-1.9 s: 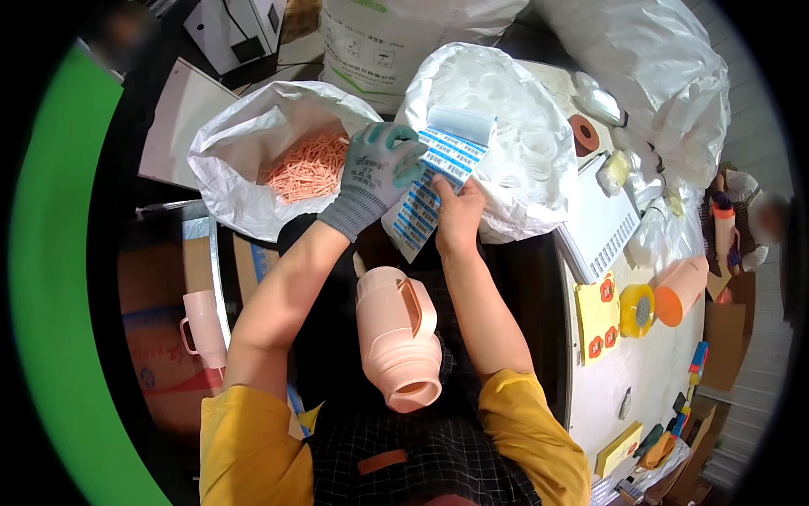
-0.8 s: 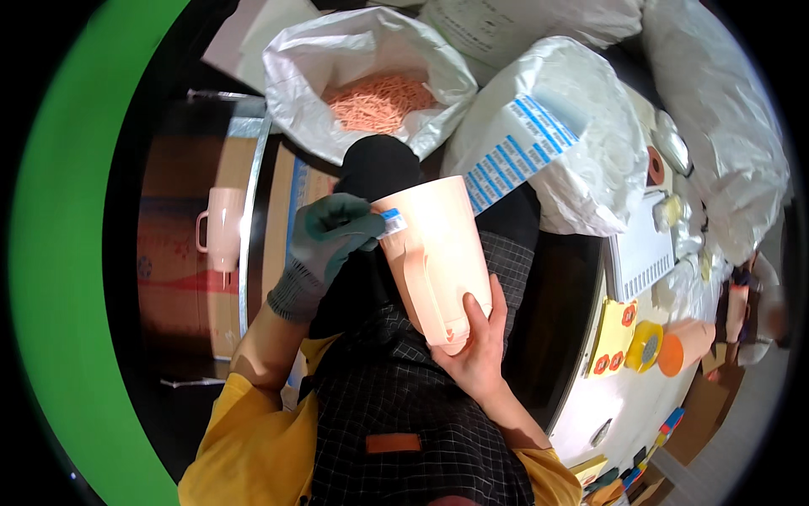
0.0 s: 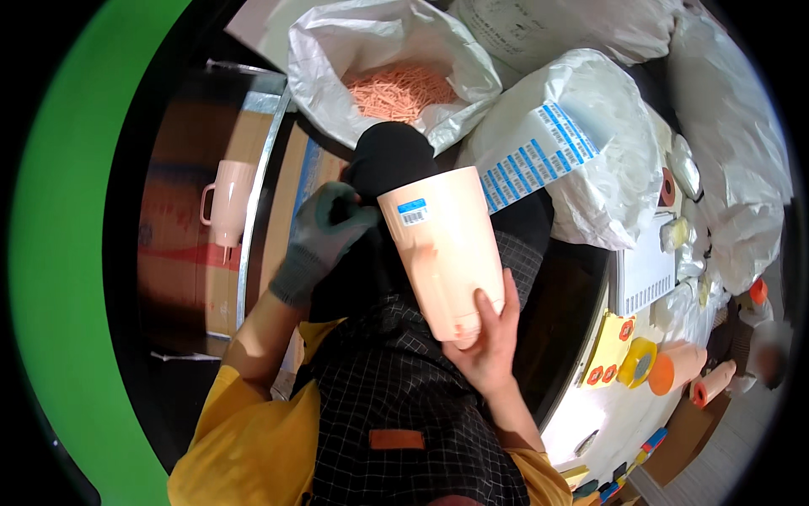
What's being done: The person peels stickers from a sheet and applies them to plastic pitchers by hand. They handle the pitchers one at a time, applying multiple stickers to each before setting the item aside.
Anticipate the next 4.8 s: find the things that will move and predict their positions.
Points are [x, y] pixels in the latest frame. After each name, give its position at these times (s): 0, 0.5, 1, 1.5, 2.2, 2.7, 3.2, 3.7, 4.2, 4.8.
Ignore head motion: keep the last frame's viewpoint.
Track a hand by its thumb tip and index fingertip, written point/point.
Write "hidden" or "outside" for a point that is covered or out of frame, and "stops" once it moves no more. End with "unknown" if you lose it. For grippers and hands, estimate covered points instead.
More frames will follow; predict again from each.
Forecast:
pink plastic pitcher: [445, 253] [471, 289] [464, 255] [474, 231] [474, 231] [474, 231] [464, 252] [468, 256] [470, 253] [432, 248]
small craft knife: [587, 443] [587, 443] [586, 432] [660, 313] [663, 277] [625, 280] [510, 272] [505, 267] [498, 261] [447, 291]
small metallic logo sticker: hidden hidden hidden hidden [659, 266] [605, 261] [485, 250] [479, 251] [483, 252] hidden
left hand: [371, 218]/[360, 197] [429, 278]/[433, 240] [456, 245]/[474, 217] [586, 313]/[621, 293] unknown
right hand: [446, 333]/[477, 288] [496, 224]/[521, 196] [580, 434]/[588, 434] [651, 309]/[655, 311] [655, 277]/[657, 274] [616, 286]/[624, 270] [491, 271]/[498, 251] [490, 274]/[493, 250] [495, 274]/[500, 251] [443, 291]/[451, 265]

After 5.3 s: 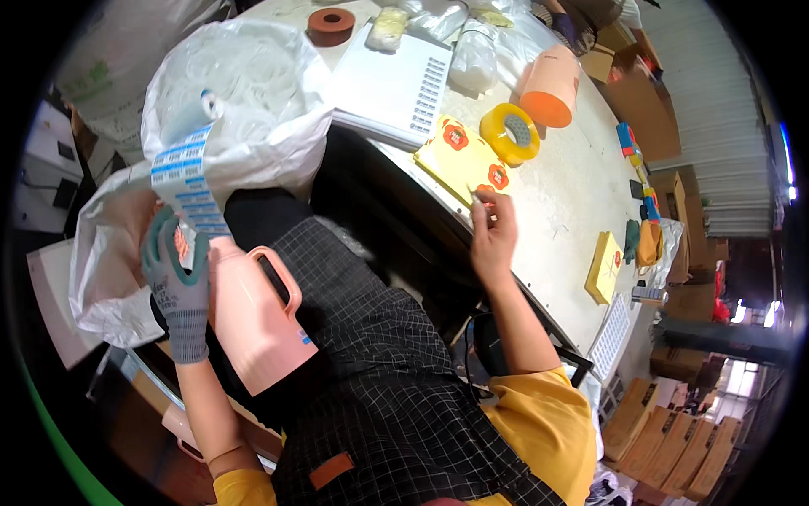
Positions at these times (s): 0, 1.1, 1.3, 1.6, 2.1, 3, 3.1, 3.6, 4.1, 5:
pink plastic pitcher: [255, 316] [241, 299] [241, 299] [236, 318] [233, 318] [380, 111] [485, 54] [547, 62] stops
pink plastic pitcher: [181, 430] [181, 430] [181, 430] [181, 430] [181, 430] [181, 430] [181, 430] [200, 400] [170, 430] [218, 358]
small craft knife: [482, 202] hidden hidden [281, 301] [289, 304] hidden hidden hidden hidden [541, 224]
orange flower sticker: [455, 137] [424, 132] [301, 233] [255, 301] [270, 301] [417, 66] hidden hidden hidden hidden
left hand: [200, 233]/[179, 210] [437, 283]/[425, 254] [379, 359]/[365, 329] [304, 367]/[248, 346] [314, 357]/[263, 326] [300, 379]/[234, 362] [247, 357]/[191, 349] [223, 436]/[241, 446] [178, 435]/[181, 447] [260, 370]/[220, 358]
right hand: [473, 204]/[477, 195] [435, 171]/[428, 145] [325, 258]/[299, 244] [277, 316]/[245, 313] [292, 316]/[257, 303] [433, 182]/[447, 152] [473, 145]/[485, 126] [588, 175]/[602, 192] [365, 146]/[368, 104] [255, 382]/[207, 321]

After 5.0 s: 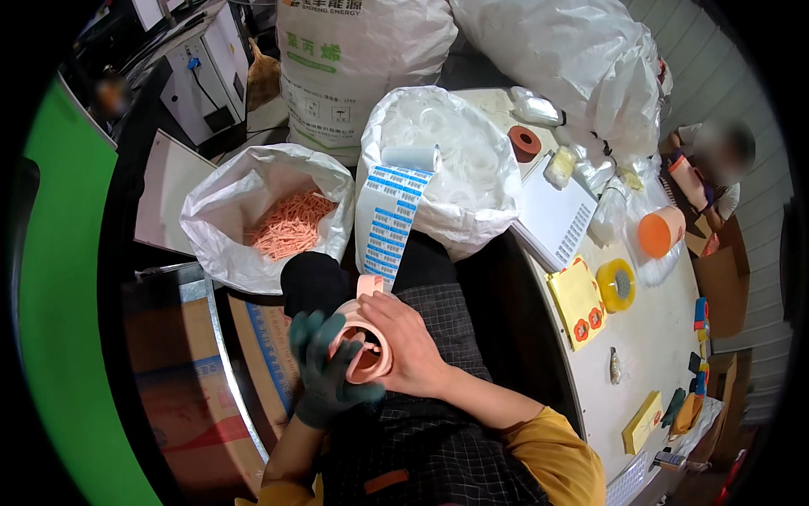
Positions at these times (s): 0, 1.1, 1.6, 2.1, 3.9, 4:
pink plastic pitcher: [363, 336] [338, 305] [384, 324] [367, 308] [391, 355] [391, 355]
translucent plastic ring: hidden [447, 188] [417, 251] [366, 302] hidden hidden
left hand: [378, 368]/[360, 339] [375, 320]/[331, 285] [412, 336]/[371, 295] [387, 337]/[362, 316] [375, 219]/[373, 211] [376, 222]/[373, 214]
right hand: [357, 375]/[367, 307] [445, 186]/[450, 184] [418, 258]/[431, 249] [387, 357]/[373, 311] [390, 224]/[394, 209] [390, 226]/[394, 210]

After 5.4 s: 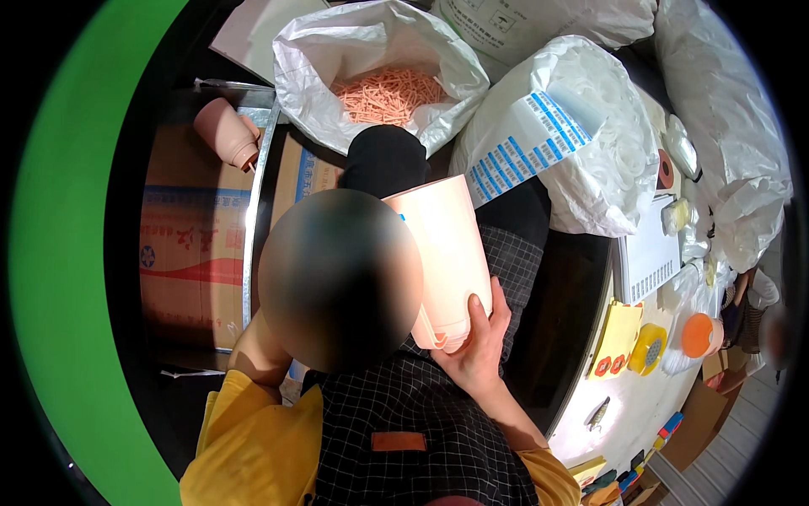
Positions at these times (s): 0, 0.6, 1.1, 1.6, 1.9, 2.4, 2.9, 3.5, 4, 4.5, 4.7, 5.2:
pink plastic pitcher: [442, 259] [480, 266] [467, 263] [478, 237] [478, 237] [478, 237] [478, 237] [460, 252] [458, 251] [451, 248] [456, 252] [430, 247]
small craft knife: [598, 414] [598, 414] [598, 414] [622, 397] [667, 289] [667, 278] [622, 274] [504, 264] [501, 261] [474, 262] [492, 275] [597, 358]
blue barcode sticker: [402, 218] hidden hidden hidden hidden hidden hidden hidden hidden hidden hidden [439, 300]
small metallic logo sticker: hidden hidden hidden hidden hidden [661, 265] [608, 258] [470, 244] [470, 246] [456, 241] [451, 234] hidden
left hand: [383, 228]/[382, 220] [379, 261]/[376, 212] [454, 276]/[476, 252] [557, 297]/[591, 270] [592, 306]/[626, 283] [589, 304]/[621, 283] [567, 335]/[586, 308] [453, 295]/[462, 283] [453, 294]/[463, 275] [441, 287]/[451, 264] [434, 235]/[441, 211] [458, 161]/[461, 138]
right hand: [428, 336]/[475, 293] [521, 331]/[555, 260] [567, 298]/[577, 287] [611, 385]/[617, 387] [656, 286]/[658, 289] [657, 277]/[660, 276] [649, 275]/[655, 259] [479, 269]/[481, 244] [478, 270]/[480, 246] [475, 268]/[486, 243] [472, 281]/[487, 255] [578, 352]/[587, 348]

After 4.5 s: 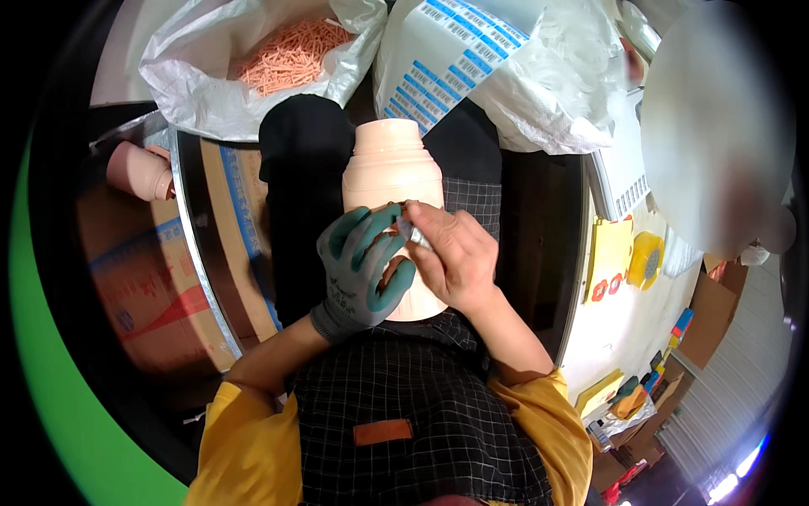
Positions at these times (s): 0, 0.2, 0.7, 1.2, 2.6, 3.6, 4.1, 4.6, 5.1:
pink plastic pitcher: [393, 215] [400, 219] [374, 213] [443, 203] [443, 203] [396, 218] [394, 215] [506, 227] [726, 241]
small craft knife: [418, 237] [445, 239] [586, 288] [597, 302] hidden [439, 230] [426, 245] [531, 321] [672, 227]
orange flower sticker: [614, 283] [614, 283] [614, 283] [614, 283] [624, 263] [394, 221] [387, 221] [499, 230] hidden
left hand: [397, 260]/[398, 235] [366, 211]/[364, 183] [375, 107]/[372, 78] [564, 298]/[596, 276] [514, 327]/[531, 305] [406, 300]/[384, 247] [385, 282]/[377, 231] [406, 333]/[398, 293] [368, 276]/[363, 242]
right hand: [428, 232]/[431, 203] [430, 244]/[439, 212] [572, 286]/[582, 281] [595, 301]/[600, 298] [592, 281]/[614, 270] [434, 247]/[409, 223] [425, 262]/[415, 217] [521, 294]/[545, 284] [664, 230]/[676, 237]

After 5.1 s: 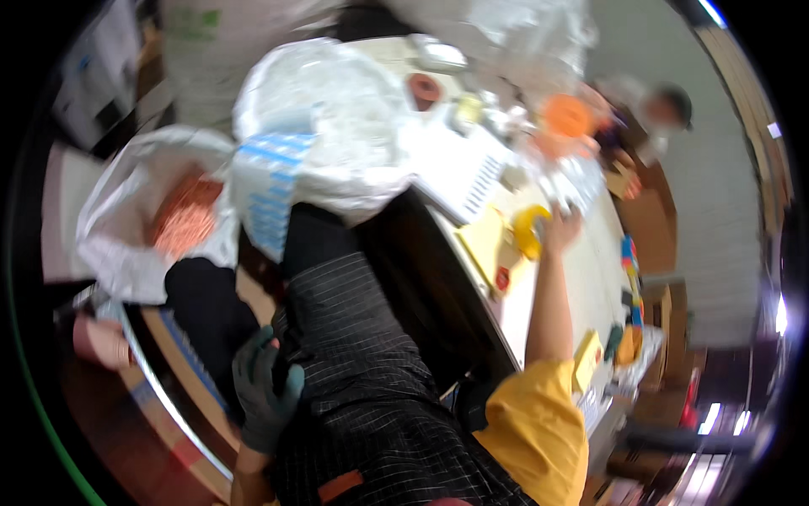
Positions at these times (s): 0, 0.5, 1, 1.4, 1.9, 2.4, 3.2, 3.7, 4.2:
pink plastic pitcher: [101, 342] [101, 342] [117, 313] [112, 304] [225, 397] [234, 366] [165, 295] [267, 344] [285, 341]
small craft knife: [565, 206] hidden hidden hidden [547, 322] stops
left hand: [295, 366]/[277, 338] [156, 360]/[151, 376] [149, 314]/[148, 340] [134, 328]/[147, 325] [245, 387]/[274, 378] [307, 363]/[287, 343] [241, 309]/[163, 294] [332, 354]/[289, 316] [335, 350]/[298, 305]
right hand: [557, 213]/[573, 211] [564, 268]/[585, 266] [365, 327]/[361, 297] [337, 319]/[328, 294] [270, 394]/[233, 366] [283, 353]/[266, 309] [217, 319]/[182, 273] [401, 139]/[398, 128] [406, 137]/[406, 134]

